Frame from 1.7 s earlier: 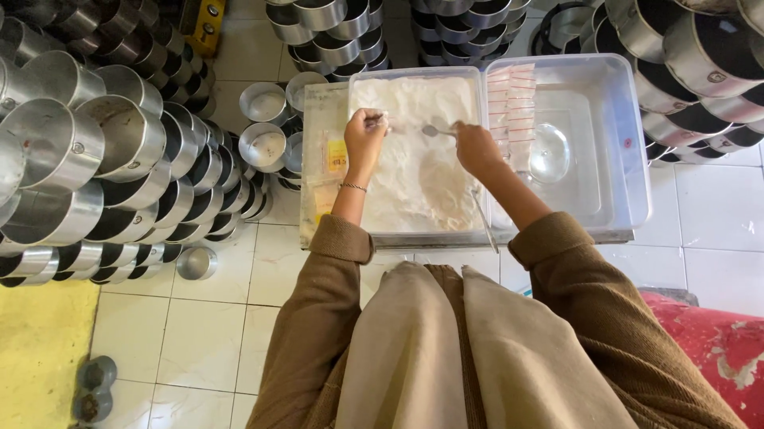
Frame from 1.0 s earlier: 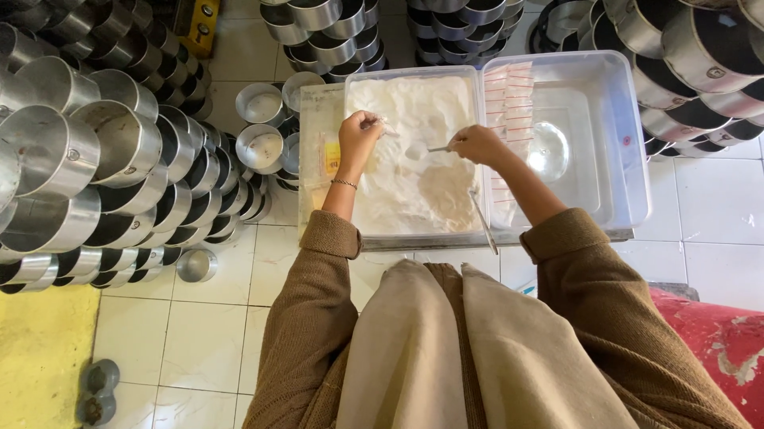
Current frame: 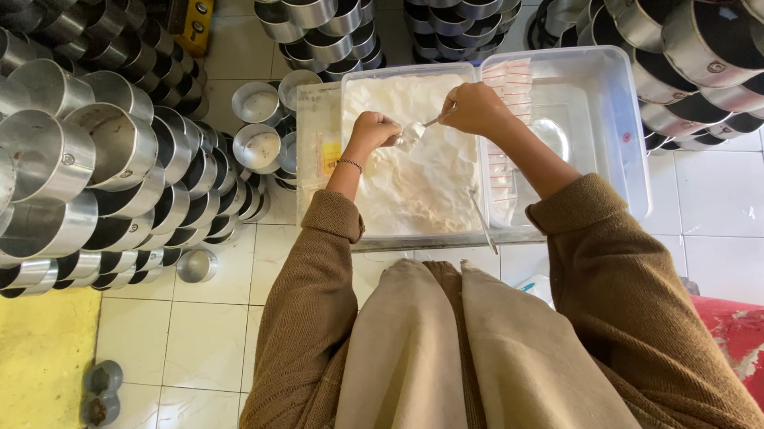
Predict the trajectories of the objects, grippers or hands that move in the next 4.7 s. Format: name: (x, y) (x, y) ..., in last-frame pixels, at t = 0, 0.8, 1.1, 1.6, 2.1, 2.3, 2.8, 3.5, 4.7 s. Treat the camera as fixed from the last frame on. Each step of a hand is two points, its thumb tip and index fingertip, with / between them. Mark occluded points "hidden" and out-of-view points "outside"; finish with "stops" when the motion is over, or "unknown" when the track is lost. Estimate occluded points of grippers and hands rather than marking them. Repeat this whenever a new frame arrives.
metal spoon: (433, 120) (421, 120) (419, 118) (456, 155) (459, 189) stops
small clear zip bag with white paste: (406, 139) (413, 134) (412, 132) (407, 127) (411, 132) (413, 134) (411, 124) (410, 113) (416, 114)
left hand: (399, 127)/(398, 128) (406, 126)/(408, 127) (405, 123)/(406, 129) (397, 122)/(396, 119) (401, 122)/(402, 123) (400, 121)/(401, 124) (401, 119)/(402, 122) (400, 105)/(400, 107) (402, 104)/(403, 104)
right hand: (442, 121)/(451, 117) (426, 120)/(437, 106) (435, 108)/(440, 105) (477, 144)/(482, 149) (436, 146)/(441, 140) (425, 135)/(430, 130) (426, 120)/(424, 116) (423, 104)/(426, 97) (428, 98)/(431, 94)

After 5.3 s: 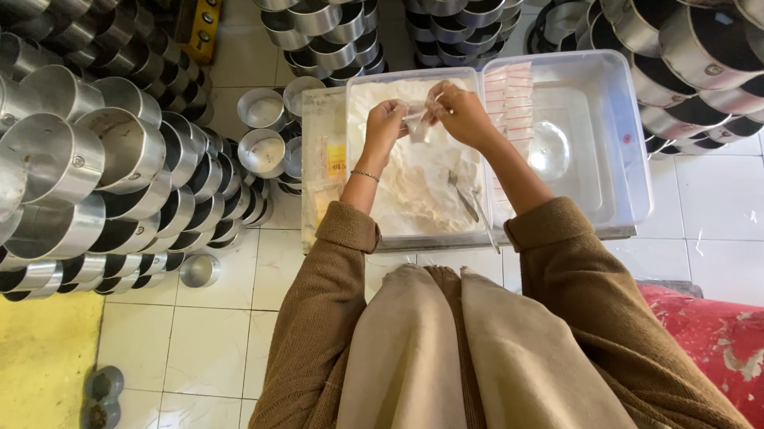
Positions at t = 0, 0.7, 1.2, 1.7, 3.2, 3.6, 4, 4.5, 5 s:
small clear zip bag with white paste: (418, 124) (414, 126) (417, 128) (419, 129) (430, 126) (527, 144) (514, 160) hidden hidden
left hand: (404, 105)/(409, 106) (411, 108)/(411, 107) (414, 115)/(415, 109) (410, 114)/(413, 109) (415, 128)/(416, 116) (359, 143)/(357, 126) (310, 179)/(308, 170) (342, 188)/(321, 169) (329, 200)/(314, 183)
right hand: (428, 102)/(430, 105) (428, 137)/(430, 113) (419, 138)/(419, 128) (427, 145)/(428, 131) (441, 121)/(440, 120) (530, 134)/(531, 133) (521, 156)/(523, 149) (520, 148)/(519, 143) (506, 151)/(503, 148)

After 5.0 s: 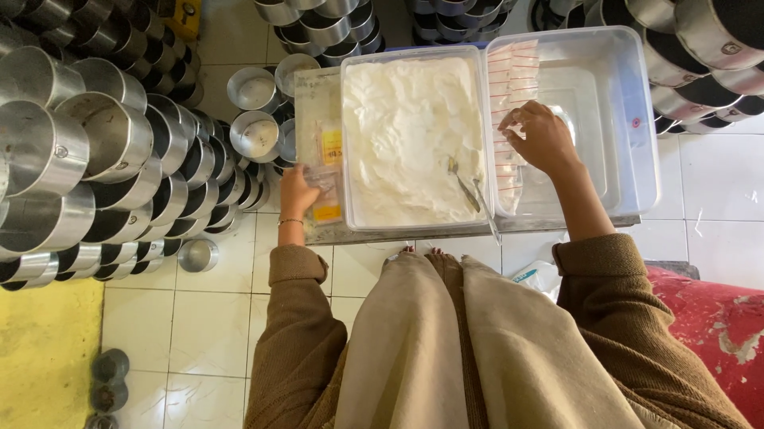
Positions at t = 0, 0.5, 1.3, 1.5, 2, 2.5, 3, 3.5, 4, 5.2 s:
small empty clear zip bag: hidden hidden hidden hidden hidden hidden hidden hidden (322, 152) (300, 141)
left hand: (324, 186)/(307, 168) (316, 178)/(312, 172) (320, 146)/(316, 144) (307, 150)/(310, 145) (317, 150)/(316, 147) (318, 150)/(318, 149) (314, 154)/(316, 145) (318, 146)/(320, 143) (325, 152)/(322, 150) (303, 139)/(300, 138)
right hand: (507, 134)/(504, 130) (493, 139)/(491, 139) (506, 145)/(501, 144) (510, 145)/(506, 143) (509, 147)/(506, 144) (510, 148)/(506, 145) (510, 149)/(507, 146) (515, 150)/(513, 150) (513, 152)/(512, 149) (516, 158)/(513, 154)

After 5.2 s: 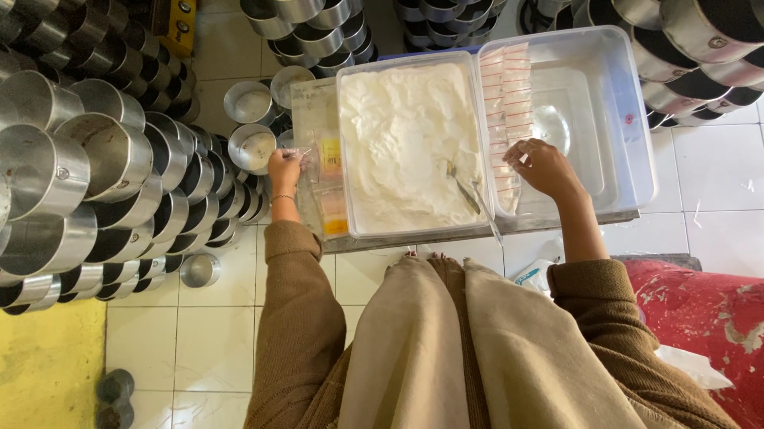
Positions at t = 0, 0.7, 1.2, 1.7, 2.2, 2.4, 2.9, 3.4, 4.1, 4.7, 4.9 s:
small empty clear zip bag: (297, 156) (381, 162) (347, 165) (322, 158) (345, 162) (383, 169) (390, 157) (407, 148) (407, 155) stops
left hand: (300, 154)/(297, 153) (382, 159)/(378, 157) (344, 165)/(344, 161) (332, 156)/(317, 153) (354, 165)/(349, 161) (387, 166)/(382, 166) (390, 158)/(392, 151) (391, 150)/(380, 141) (411, 158)/(408, 146) (405, 151)/(403, 150) (404, 150)/(403, 148)
right hand: (511, 162)/(508, 158) (388, 175)/(388, 153) (365, 164)/(352, 155) (390, 164)/(377, 147) (400, 164)/(388, 144) (401, 160)/(393, 138) (402, 161)/(404, 142) (414, 148)/(413, 145) stops

